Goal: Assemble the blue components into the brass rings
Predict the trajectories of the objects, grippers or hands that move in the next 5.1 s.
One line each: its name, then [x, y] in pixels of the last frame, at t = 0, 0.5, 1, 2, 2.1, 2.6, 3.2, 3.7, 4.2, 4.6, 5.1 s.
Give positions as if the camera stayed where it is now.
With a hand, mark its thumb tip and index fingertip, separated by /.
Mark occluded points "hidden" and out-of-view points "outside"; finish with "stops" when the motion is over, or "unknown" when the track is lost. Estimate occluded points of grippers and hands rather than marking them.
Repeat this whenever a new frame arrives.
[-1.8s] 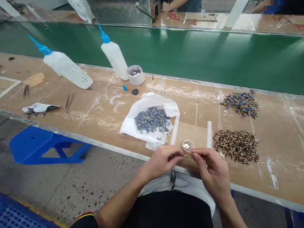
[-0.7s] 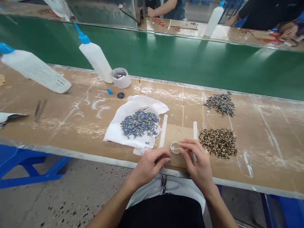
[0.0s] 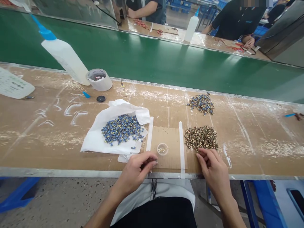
small blue component: [156, 163] [157, 162] [159, 165] [166, 168] [166, 169] [165, 176] [162, 177] [163, 174] [165, 177] [165, 181] [167, 181]
small brass ring: hidden hidden [196, 151] [169, 167] [169, 167] [168, 174] [164, 176] [166, 171] [166, 174] [167, 179] [169, 181]
left hand: [155, 162]/[156, 164] [155, 162]/[156, 164] [157, 166]/[158, 168] [165, 171]/[166, 174] [165, 171]/[166, 174] [160, 173]/[161, 181] [160, 175]/[160, 184] [161, 175]/[163, 177] [162, 176]/[165, 184] [160, 179]/[163, 187] [168, 180]/[165, 192]
right hand: [199, 155]/[198, 151] [196, 151]/[197, 152] [196, 152]/[197, 153] [171, 172]/[170, 168] [171, 172]/[170, 170] [170, 176]/[173, 183] [167, 178]/[169, 185] [168, 176]/[168, 174] [170, 178]/[169, 183] [169, 180]/[170, 187] [171, 181]/[167, 171]

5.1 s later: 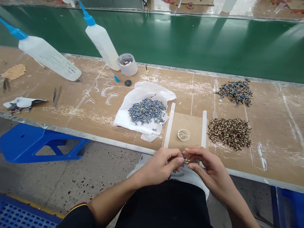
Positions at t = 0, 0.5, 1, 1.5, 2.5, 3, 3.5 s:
left hand: [186, 160]/[182, 170] [186, 162]/[182, 172] [181, 160]/[182, 170] [173, 163]/[179, 168] [184, 160]/[179, 176] [182, 160]/[180, 168] [173, 164]/[179, 171]
right hand: [189, 162]/[186, 152] [191, 160]/[190, 160] [192, 163]/[193, 170] [192, 163]/[199, 173] [187, 167]/[184, 161] [190, 163]/[189, 162] [189, 165]/[193, 175]

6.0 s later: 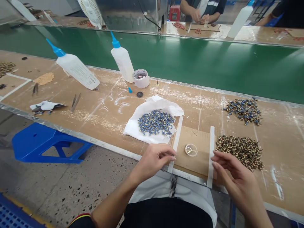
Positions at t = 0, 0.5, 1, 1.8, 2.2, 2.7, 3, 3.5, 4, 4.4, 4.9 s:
thin wooden glue stick: [192, 151] [192, 150] [192, 150] [191, 157] [190, 157] [189, 158] [197, 150] [194, 150] stops
small blue component: [175, 158] [184, 165] [184, 162] [185, 158] [185, 158] [185, 159] [184, 160] [184, 158] [185, 159] [191, 164] [196, 166]
small brass ring: hidden hidden hidden hidden hidden hidden hidden hidden [223, 157] [212, 167] [203, 166]
left hand: [175, 158]/[176, 159] [185, 164]/[183, 165] [184, 162]/[184, 164] [185, 160]/[186, 160] [185, 161]/[187, 161] [184, 161]/[186, 161] [184, 161]/[185, 161] [183, 159]/[184, 161] [184, 160]/[184, 162] [190, 166]/[193, 167] [195, 167]/[195, 169]
right hand: [217, 165]/[216, 156] [197, 152]/[194, 152] [198, 149]/[195, 150] [198, 160]/[196, 156] [197, 160]/[195, 157] [196, 160]/[193, 158] [204, 154]/[202, 152] [231, 161]/[230, 159] [224, 157]/[225, 159] [215, 171]/[214, 165] [204, 169]/[202, 169]

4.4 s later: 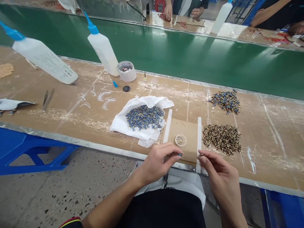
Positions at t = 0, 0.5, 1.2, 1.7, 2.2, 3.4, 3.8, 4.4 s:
small blue component: [181, 155] [185, 155] [183, 159] [182, 164] [180, 168] [181, 163] [185, 168] [183, 168]
small brass ring: [199, 155] [191, 155] [186, 158] [184, 162] [181, 166] [184, 162] [187, 168] [185, 167]
left hand: [179, 156]/[182, 157] [184, 157]/[184, 159] [181, 156]/[179, 162] [177, 161]/[176, 169] [174, 166]/[175, 174] [180, 163]/[179, 170] [179, 167]/[178, 177] [177, 168]/[178, 178]
right hand: [202, 158]/[201, 153] [192, 157]/[191, 157] [187, 163]/[187, 166] [187, 165]/[189, 176] [183, 168]/[187, 178] [187, 166]/[184, 164] [189, 169]/[190, 177] [188, 168]/[188, 176]

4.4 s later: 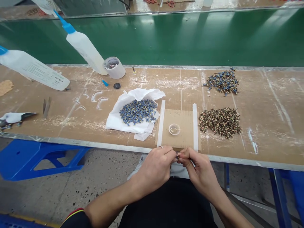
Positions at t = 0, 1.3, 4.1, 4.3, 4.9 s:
left hand: [171, 157]/[173, 166] [171, 158]/[174, 168] [146, 138]/[147, 141] [154, 139]/[155, 141] [162, 143]/[164, 147]
right hand: [181, 156]/[182, 164] [182, 160]/[185, 168] [233, 141]/[232, 135] [204, 143]/[202, 139] [178, 134]/[176, 136]

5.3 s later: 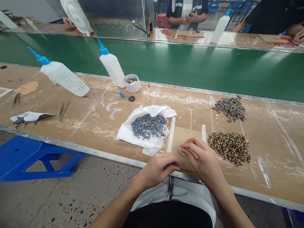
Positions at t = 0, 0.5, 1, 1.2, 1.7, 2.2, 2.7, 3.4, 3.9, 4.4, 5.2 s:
thin wooden glue stick: [185, 150] [185, 150] [189, 159] [187, 161] [185, 161] [184, 161] [188, 150] stops
small blue component: hidden hidden [181, 164] [181, 164] [181, 163] [181, 164] [181, 165] [180, 164] [181, 164] [199, 169] [196, 170]
small brass ring: hidden hidden hidden hidden hidden hidden hidden hidden [220, 156] [208, 166] [199, 169]
left hand: [178, 167]/[179, 170] [181, 166]/[181, 167] [180, 164]/[182, 164] [181, 165]/[182, 165] [181, 166]/[182, 166] [181, 165]/[182, 166] [180, 165]/[181, 165] [180, 164]/[180, 164] [182, 165]/[184, 166] [197, 170]/[199, 172] [191, 166]/[194, 172]
right hand: [185, 149]/[181, 150] [192, 148]/[190, 152] [198, 160]/[195, 158] [195, 161]/[192, 159] [194, 161]/[190, 160] [192, 162]/[188, 163] [194, 154]/[190, 151] [213, 155]/[215, 155] [221, 158]/[221, 157] [211, 171]/[210, 168] [201, 172]/[201, 176]

